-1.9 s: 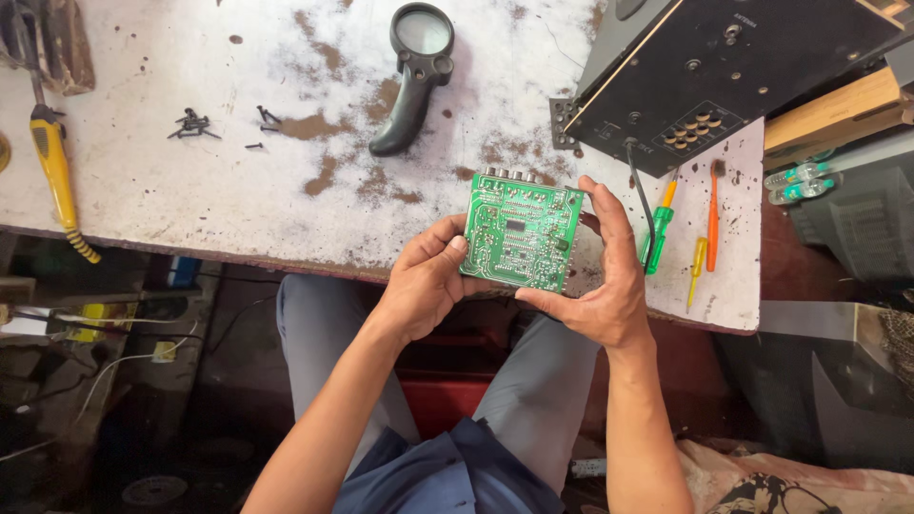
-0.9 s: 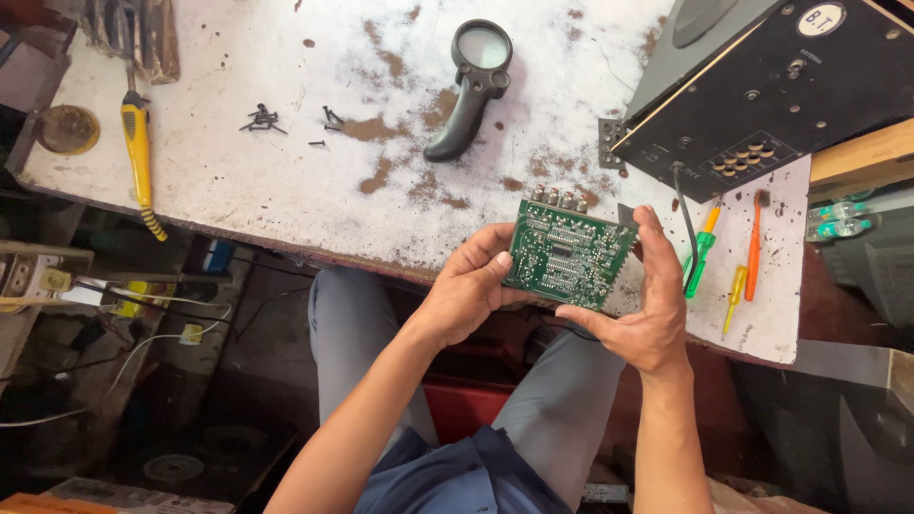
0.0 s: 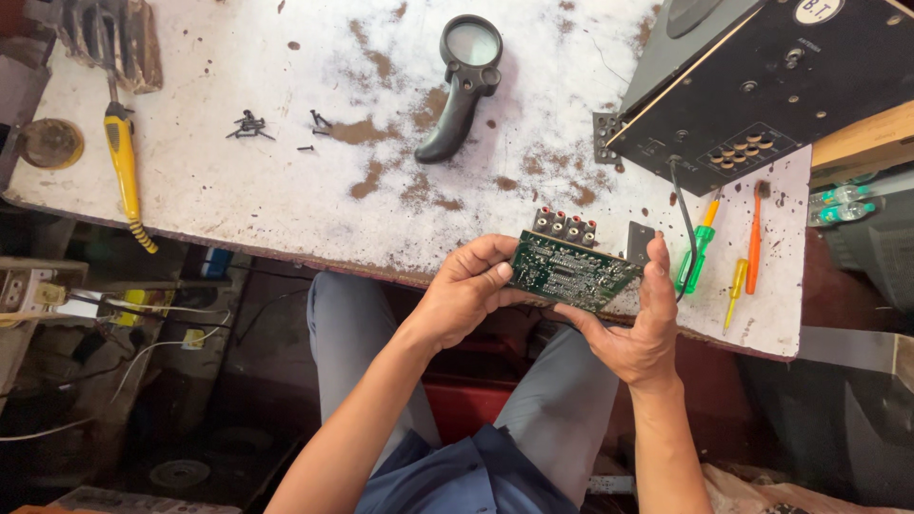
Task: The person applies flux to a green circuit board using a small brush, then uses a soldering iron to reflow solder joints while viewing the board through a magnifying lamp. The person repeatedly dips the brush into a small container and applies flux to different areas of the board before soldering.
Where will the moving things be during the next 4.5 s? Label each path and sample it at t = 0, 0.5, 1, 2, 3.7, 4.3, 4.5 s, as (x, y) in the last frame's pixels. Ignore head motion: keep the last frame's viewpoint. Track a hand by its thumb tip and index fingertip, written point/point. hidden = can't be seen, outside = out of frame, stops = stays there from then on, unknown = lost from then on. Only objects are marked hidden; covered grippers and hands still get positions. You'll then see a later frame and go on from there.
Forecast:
green circuit board: (573, 270) (566, 253) (561, 252) (557, 250) hidden hidden hidden
right hand: (564, 310)/(653, 264) (557, 309)/(636, 208) (559, 307)/(624, 200) (561, 311)/(620, 206) unknown

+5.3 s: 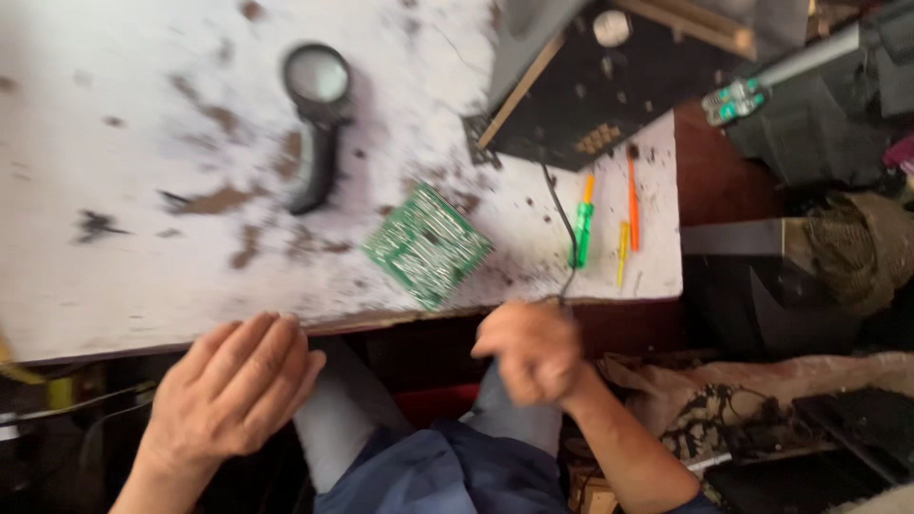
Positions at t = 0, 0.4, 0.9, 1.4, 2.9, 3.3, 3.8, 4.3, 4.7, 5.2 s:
small yellow screwdriver: (623, 253) (622, 159) hidden hidden (267, 343) (249, 328) (271, 297) (266, 300) (344, 293) (517, 190)
small round flux tin: outside outside outside outside (261, 285) (252, 294) (246, 294) (246, 295) (231, 265) (231, 265)
left hand: (310, 351)/(297, 338) (257, 399)/(234, 395) outside outside (316, 274)/(252, 274) (312, 279)/(251, 286) (306, 280)/(244, 285) (305, 278)/(243, 284) (309, 279)/(243, 282) (419, 281)/(313, 228)
right hand: (536, 357)/(507, 365) (632, 176)/(644, 167) unknown

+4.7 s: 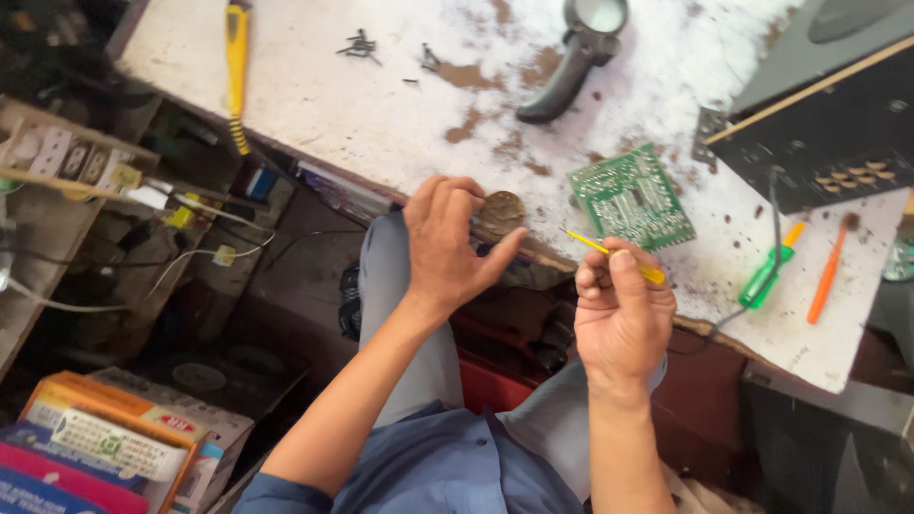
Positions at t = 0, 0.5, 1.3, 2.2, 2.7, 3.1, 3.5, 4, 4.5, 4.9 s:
green circuit board: (631, 200) (631, 200) (642, 233) (645, 238) (653, 243) (654, 246) (652, 239) stops
small yellow screwdriver: (615, 257) (742, 264) (732, 260) (725, 261) (755, 263) (760, 289) (756, 296) (745, 302) (692, 287) (664, 271)
left hand: (517, 231)/(479, 202) (604, 286)/(574, 197) (645, 306)/(589, 207) (653, 317)/(595, 218) (618, 299)/(603, 241) (616, 298)/(597, 240) (604, 320)/(609, 289) (543, 297)/(543, 290) (593, 284)/(582, 245) (595, 274)/(593, 254)
right hand: (623, 260)/(618, 244) (745, 279)/(752, 264) (734, 269)/(726, 250) (726, 273)/(726, 253) (754, 273)/(755, 254) (760, 296)/(759, 281) (757, 304)/(754, 293) (748, 308)/(745, 293) (687, 284)/(698, 270) (658, 270)/(668, 256)

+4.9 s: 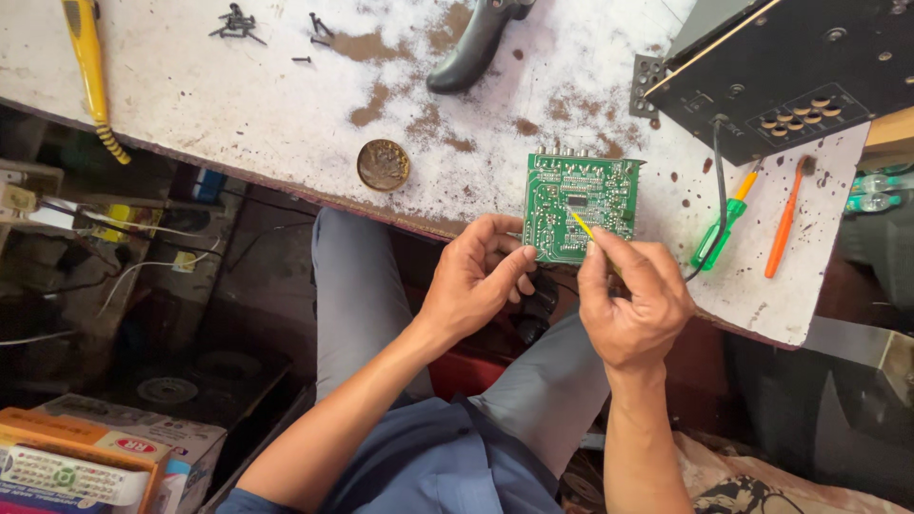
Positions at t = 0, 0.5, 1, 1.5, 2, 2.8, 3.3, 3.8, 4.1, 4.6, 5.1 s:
small yellow screwdriver: (598, 246) (589, 238) (579, 233) (586, 231) (613, 234) (586, 232) (599, 234) (591, 253) (585, 246) (583, 246) (590, 251)
right hand: (594, 245)/(601, 230) (585, 240)/(590, 227) (577, 230)/(578, 220) (585, 226)/(587, 216) (609, 223)/(610, 214) (584, 237)/(587, 223) (598, 238)/(601, 224) (584, 246)/(589, 234) stops

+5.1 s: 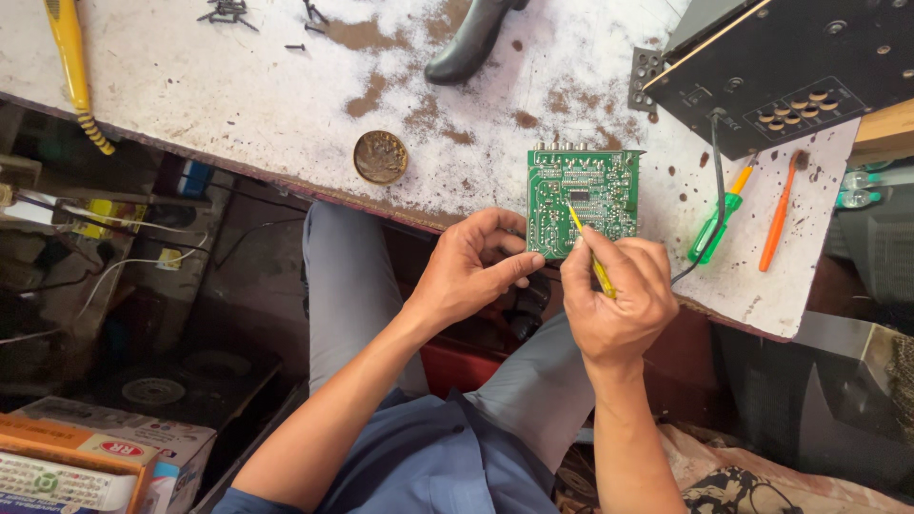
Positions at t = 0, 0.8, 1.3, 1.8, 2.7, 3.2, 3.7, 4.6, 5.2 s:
small yellow screwdriver: (590, 247) (592, 242) (592, 245) (598, 243) (585, 241) (583, 240) (592, 244) (589, 244) (607, 255)
right hand: (583, 241)/(589, 227) (585, 237)/(591, 225) (584, 236)/(590, 224) (591, 237)/(599, 223) (579, 237)/(585, 224) (575, 242)/(581, 225) (593, 238)/(594, 227) (592, 231)/(593, 227) (603, 250)/(606, 232)

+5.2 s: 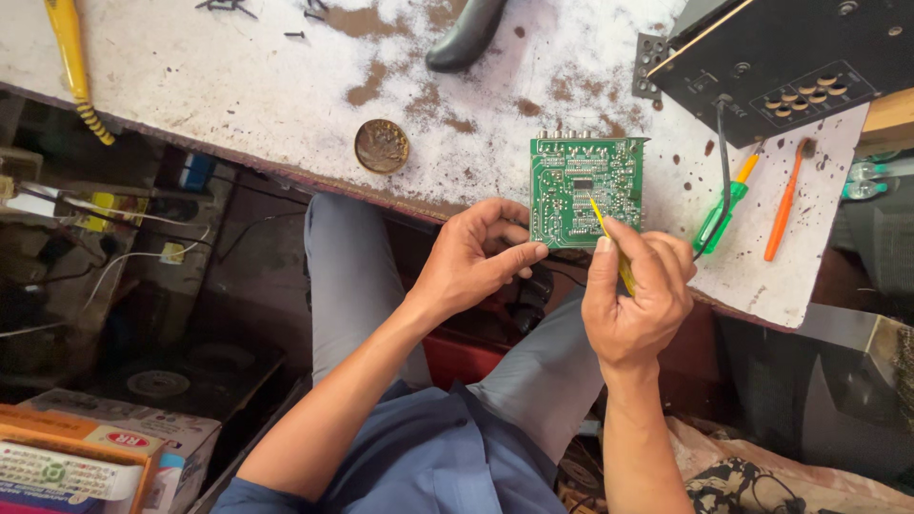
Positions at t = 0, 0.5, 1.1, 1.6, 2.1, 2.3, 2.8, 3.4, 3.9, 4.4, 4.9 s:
small yellow screwdriver: (611, 243) (599, 246) (597, 240) (592, 238) (605, 249) (599, 250) (592, 246) (602, 251) (588, 248) stops
right hand: (607, 238)/(610, 219) (592, 252)/(598, 234) (591, 248)/(590, 228) (584, 246)/(586, 226) (603, 240)/(603, 225) (605, 240)/(604, 229) (596, 236)/(595, 226) (601, 244)/(612, 221) (586, 253)/(590, 236) stops

